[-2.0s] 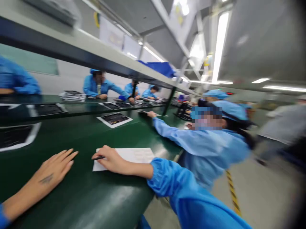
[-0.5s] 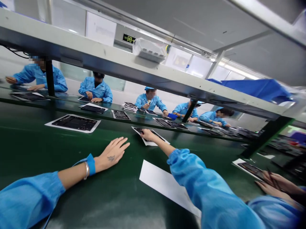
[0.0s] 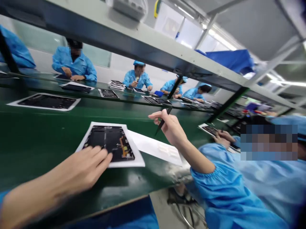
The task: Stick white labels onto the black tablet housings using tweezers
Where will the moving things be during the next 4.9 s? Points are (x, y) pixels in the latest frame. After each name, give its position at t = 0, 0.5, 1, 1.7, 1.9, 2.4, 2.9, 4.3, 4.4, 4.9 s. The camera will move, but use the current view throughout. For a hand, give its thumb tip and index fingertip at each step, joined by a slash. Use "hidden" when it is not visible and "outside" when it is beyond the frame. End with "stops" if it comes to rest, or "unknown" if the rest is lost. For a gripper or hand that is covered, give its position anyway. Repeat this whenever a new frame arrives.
black tweezers: (163, 121) (181, 143) (177, 144) (175, 142) (178, 136) (142, 127) (128, 127) stops
black tablet housing on white liner: (109, 144) (105, 162) (105, 162) (105, 162) (105, 162) (112, 176) (114, 170) stops
small white label: hidden hidden hidden (164, 146) (165, 140) (129, 138) (120, 137) stops
left hand: (98, 162)/(113, 156) (148, 165)/(154, 155) (163, 163)/(167, 156) (160, 161)/(167, 156) (162, 163)/(168, 157) (107, 138)/(107, 139) (105, 140)/(112, 141) (106, 140)/(112, 142) (106, 140)/(112, 141) (105, 141)/(115, 140)
right hand: (162, 109)/(149, 119) (179, 141)/(175, 142) (173, 140)/(170, 146) (171, 140)/(170, 147) (175, 131)/(172, 137) (142, 123)/(139, 129) (125, 125)/(126, 132) stops

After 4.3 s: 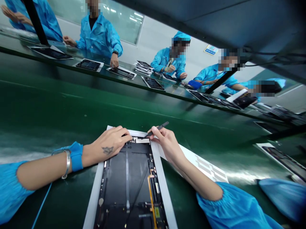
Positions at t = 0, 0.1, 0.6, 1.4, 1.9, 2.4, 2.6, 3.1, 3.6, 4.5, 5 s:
black tweezers: (157, 130) (157, 130) (156, 131) (151, 138) (155, 136) (163, 134) (163, 134) (162, 133) (141, 137) (151, 147) (153, 144)
left hand: (124, 138)/(130, 141) (124, 139)/(130, 141) (123, 139)/(134, 140) (123, 139)/(133, 140) (122, 139)/(133, 140) (123, 140)/(137, 141) (123, 140)/(137, 141) (128, 140)/(144, 140) (122, 139)/(132, 140) stops
right hand: (151, 126)/(149, 134) (151, 127)/(149, 134) (150, 127)/(148, 135) (143, 137)/(139, 139) (148, 135)/(144, 139) (158, 131)/(154, 137) (160, 130)/(155, 135) (158, 130)/(153, 134) (141, 138)/(140, 141) (147, 146)/(140, 145) (147, 141)/(144, 146)

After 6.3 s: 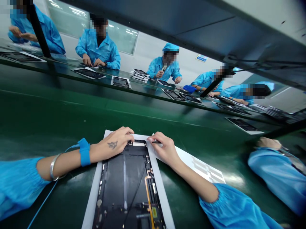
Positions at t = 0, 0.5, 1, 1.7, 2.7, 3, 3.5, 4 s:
black tweezers: (155, 142) (153, 140) (144, 137) (166, 142) (156, 144) stops
black tablet housing on white liner: (128, 186) hidden outside (117, 87) (62, 84) stops
left hand: (126, 140)/(132, 145) (125, 137)/(132, 136) (117, 134)/(113, 133) (98, 79)/(93, 75) (134, 141)/(138, 133) stops
right hand: (151, 140)/(148, 144) (149, 140)/(146, 143) (143, 138)/(140, 140) (163, 134)/(156, 139) (147, 139)/(145, 143) stops

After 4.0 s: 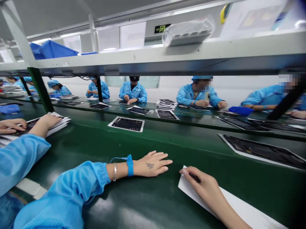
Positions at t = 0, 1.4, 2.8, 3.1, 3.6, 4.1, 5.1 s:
black tweezers: (193, 176) hidden outside outside outside outside (179, 155)
black tablet housing on white liner: (263, 151) (246, 146) (149, 193) (152, 191) (152, 191) (152, 191) (166, 226)
small white label: hidden hidden hidden hidden hidden outside (170, 167)
left hand: (167, 169)/(172, 162) (168, 168)/(174, 162) outside outside outside outside (154, 166)/(162, 168)
right hand: (181, 170)/(180, 174) (214, 140)/(217, 137) outside outside outside outside (173, 150)/(174, 159)

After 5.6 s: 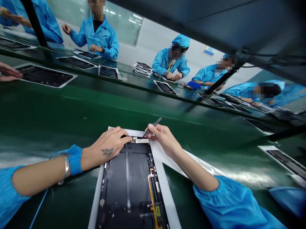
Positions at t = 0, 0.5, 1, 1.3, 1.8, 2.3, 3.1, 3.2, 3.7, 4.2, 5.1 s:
black tweezers: (152, 127) (151, 127) (151, 127) (151, 127) (153, 130) (149, 137) (162, 134) (162, 133) (160, 134) (162, 132) (132, 139)
left hand: (123, 140)/(130, 141) (122, 140)/(130, 141) (123, 140)/(130, 141) (122, 140)/(132, 140) (122, 140)/(132, 140) (122, 139)/(132, 140) (123, 142)/(138, 142) (124, 141)/(138, 141) (125, 141)/(138, 142) (122, 141)/(137, 141) (124, 138)/(126, 142)
right hand: (147, 123)/(150, 136) (147, 124)/(150, 135) (146, 123)/(148, 134) (146, 124)/(148, 134) (148, 127)/(145, 133) (142, 136)/(138, 139) (159, 129)/(156, 137) (158, 129)/(155, 137) (157, 130)/(154, 136) (158, 129)/(154, 134) (138, 138)/(136, 142)

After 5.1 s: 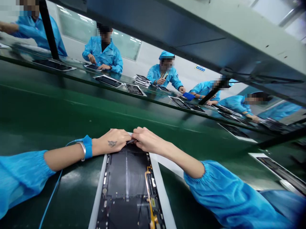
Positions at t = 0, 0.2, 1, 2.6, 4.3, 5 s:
black tweezers: (131, 141) (138, 141) (152, 146) (160, 133) (153, 135) hidden
black tablet housing on white liner: (129, 187) (130, 184) (131, 175) (123, 91) (114, 93) (114, 93)
black tablet housing on white liner: (236, 132) (236, 132) (236, 132) (236, 132) (236, 132) (191, 116)
right hand: (137, 140)/(135, 144) (143, 141)/(141, 145) (150, 144)/(146, 146) (157, 128)/(152, 133) (149, 131)/(148, 136) (171, 113)/(169, 113)

